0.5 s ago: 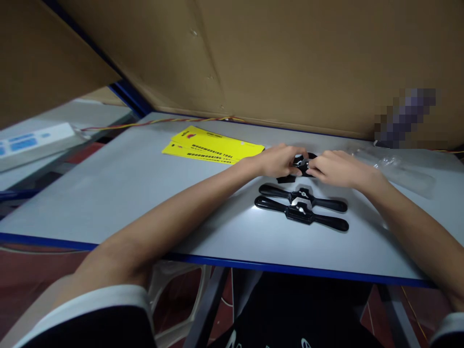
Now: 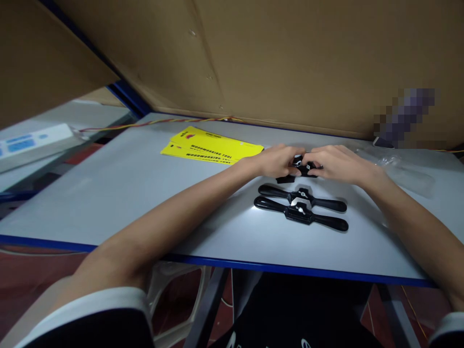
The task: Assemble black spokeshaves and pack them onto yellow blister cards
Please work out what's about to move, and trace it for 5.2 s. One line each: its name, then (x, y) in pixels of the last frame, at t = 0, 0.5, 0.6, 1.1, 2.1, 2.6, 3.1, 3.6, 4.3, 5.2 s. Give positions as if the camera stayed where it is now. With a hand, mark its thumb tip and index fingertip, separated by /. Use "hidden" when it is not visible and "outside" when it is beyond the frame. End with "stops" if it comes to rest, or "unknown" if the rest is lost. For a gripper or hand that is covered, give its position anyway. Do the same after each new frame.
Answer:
black spokeshave body: (303, 168) (301, 168) (300, 168) (300, 166) (307, 159) (310, 160) (307, 160) (307, 160) (307, 163) (309, 164)
black spokeshave cap with silver screw: (298, 159) (298, 160) (298, 160) (295, 161) (299, 150) (306, 156) (302, 146) (294, 143) (305, 154) (303, 153)
small dark spokeshave blade: hidden hidden hidden hidden (325, 170) (330, 172) (323, 164) (310, 152) hidden hidden
left hand: (297, 174)/(300, 166) (298, 174)/(303, 163) (298, 173)/(303, 161) (296, 178)/(301, 163) (296, 156)/(302, 151) (302, 158)/(306, 148) (299, 146)/(297, 141) (290, 138)/(292, 134) (302, 149)/(303, 148) (302, 159)/(299, 157)
right hand: (312, 170)/(308, 170) (305, 169)/(309, 167) (305, 168)/(309, 166) (304, 168)/(308, 166) (324, 165)/(327, 163) (323, 177)/(327, 170) (323, 168)/(326, 167) (314, 150)/(311, 148) (309, 159)/(303, 152) (305, 154)/(304, 151)

